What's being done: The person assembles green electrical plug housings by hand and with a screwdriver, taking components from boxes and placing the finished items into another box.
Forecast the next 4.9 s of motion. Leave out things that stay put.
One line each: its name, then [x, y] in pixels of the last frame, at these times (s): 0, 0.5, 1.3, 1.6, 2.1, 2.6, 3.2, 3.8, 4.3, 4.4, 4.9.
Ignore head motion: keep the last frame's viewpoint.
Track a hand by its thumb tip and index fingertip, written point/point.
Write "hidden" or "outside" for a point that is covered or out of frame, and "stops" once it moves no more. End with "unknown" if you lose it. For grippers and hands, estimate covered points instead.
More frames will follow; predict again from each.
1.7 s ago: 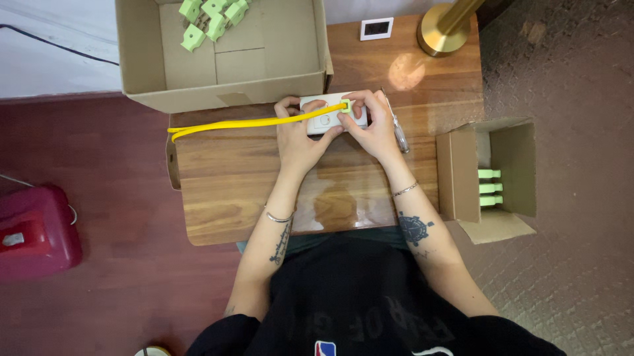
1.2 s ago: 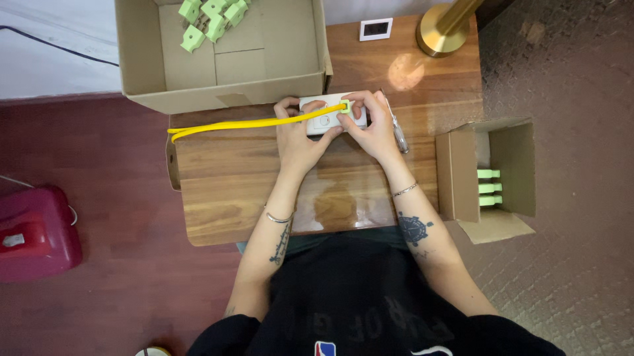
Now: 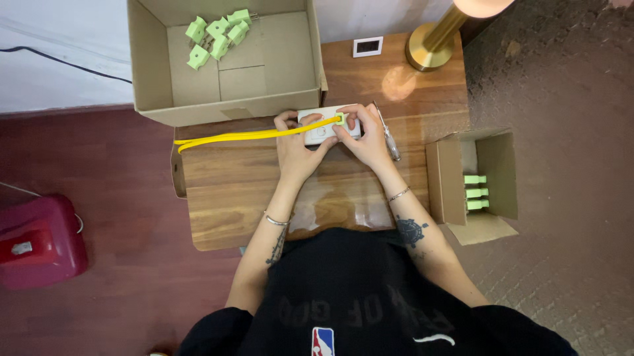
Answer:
left hand: [338, 140]/[319, 116] [337, 139]/[319, 117] [338, 140]/[319, 116] [337, 140]/[319, 116] [337, 140]/[319, 118] [336, 140]/[319, 116] [337, 138]/[320, 116] [336, 137]/[323, 117] [337, 138]/[322, 114] [334, 137]/[320, 114] [322, 124]/[311, 111]

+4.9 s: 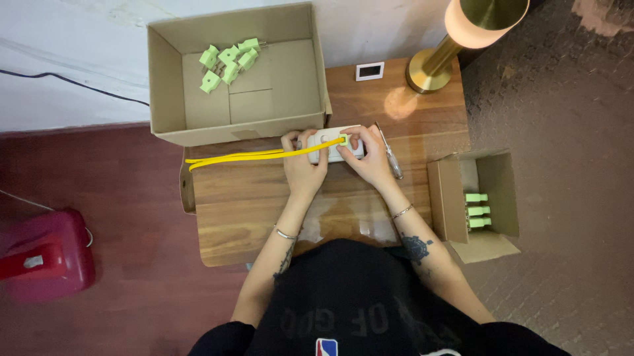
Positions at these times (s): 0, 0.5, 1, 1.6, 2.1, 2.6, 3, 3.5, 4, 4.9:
green plug with yellow cord: [344, 140] [344, 139] [344, 140] [344, 139] [344, 140] [342, 141] [342, 141] [343, 141] [342, 137] [343, 180]
left hand: [326, 145]/[316, 132] [327, 147]/[314, 134] [327, 147]/[314, 134] [330, 145]/[316, 134] [341, 160]/[323, 133] [342, 160]/[325, 135] [342, 160]/[324, 135] [342, 161]/[325, 134] [340, 160]/[324, 134] [341, 188]/[342, 174]
right hand: [337, 149]/[342, 134] [337, 148]/[342, 133] [338, 149]/[342, 134] [338, 149]/[342, 135] [338, 149]/[342, 133] [337, 151]/[338, 131] [337, 150]/[339, 134] [337, 148]/[339, 135] [334, 147]/[339, 132] [349, 188]/[345, 173]

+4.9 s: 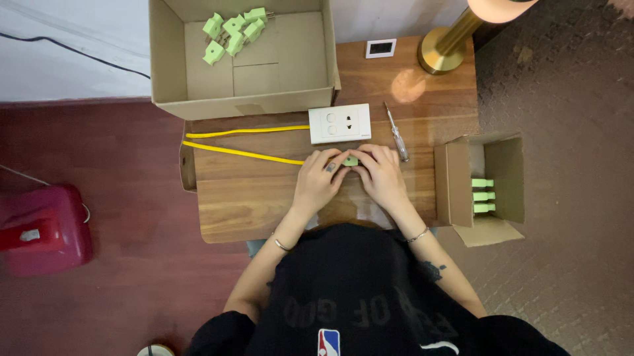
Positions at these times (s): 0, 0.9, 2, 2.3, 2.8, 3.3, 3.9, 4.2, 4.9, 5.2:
clear-handled screwdriver: [396, 133] [394, 132] [384, 145] [372, 147] [372, 146] [366, 148] [355, 150] [356, 154] [343, 167] [352, 158]
right hand: [354, 168]/[351, 153] [394, 146]/[405, 145] [380, 144]/[389, 141] [363, 147]/[372, 142] [363, 144]/[371, 139] [356, 148]/[365, 144] [346, 153]/[349, 150] [348, 155]/[346, 154] [336, 176]/[343, 156] [347, 159]/[346, 152]

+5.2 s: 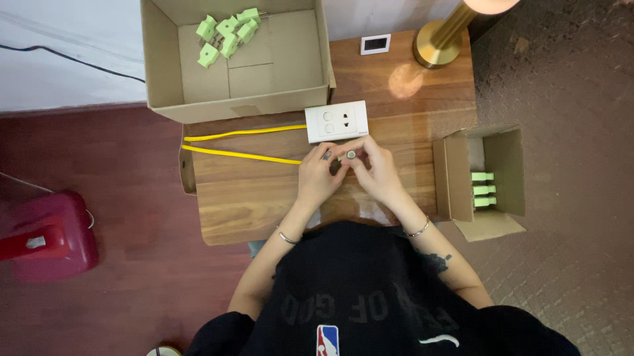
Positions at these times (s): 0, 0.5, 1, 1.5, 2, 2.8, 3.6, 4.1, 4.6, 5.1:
clear-handled screwdriver: [350, 155] [357, 143] [355, 144] [360, 142] [364, 140] [355, 144] [364, 147] [357, 144] [356, 149] [360, 151]
right hand: [345, 156]/[343, 150] [361, 144]/[348, 133] [353, 143]/[350, 142] [363, 139]/[352, 137] [353, 141]/[364, 133] [349, 146]/[354, 139] [352, 154]/[359, 139] [359, 145]/[347, 138] [351, 152]/[345, 143] [347, 156]/[355, 144]

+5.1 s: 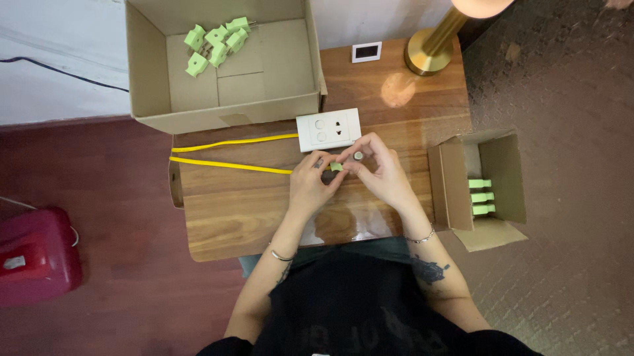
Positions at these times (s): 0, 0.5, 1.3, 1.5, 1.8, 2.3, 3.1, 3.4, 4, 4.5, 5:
right hand: [340, 164]/[348, 151] [358, 153]/[343, 138] [340, 165]/[343, 144] [336, 165]/[343, 151] [348, 159]/[340, 137] [352, 154]/[339, 147] [340, 167]/[349, 159] [337, 175]/[345, 155] [350, 159]/[338, 150] [343, 167]/[348, 156] [342, 170]/[340, 147]

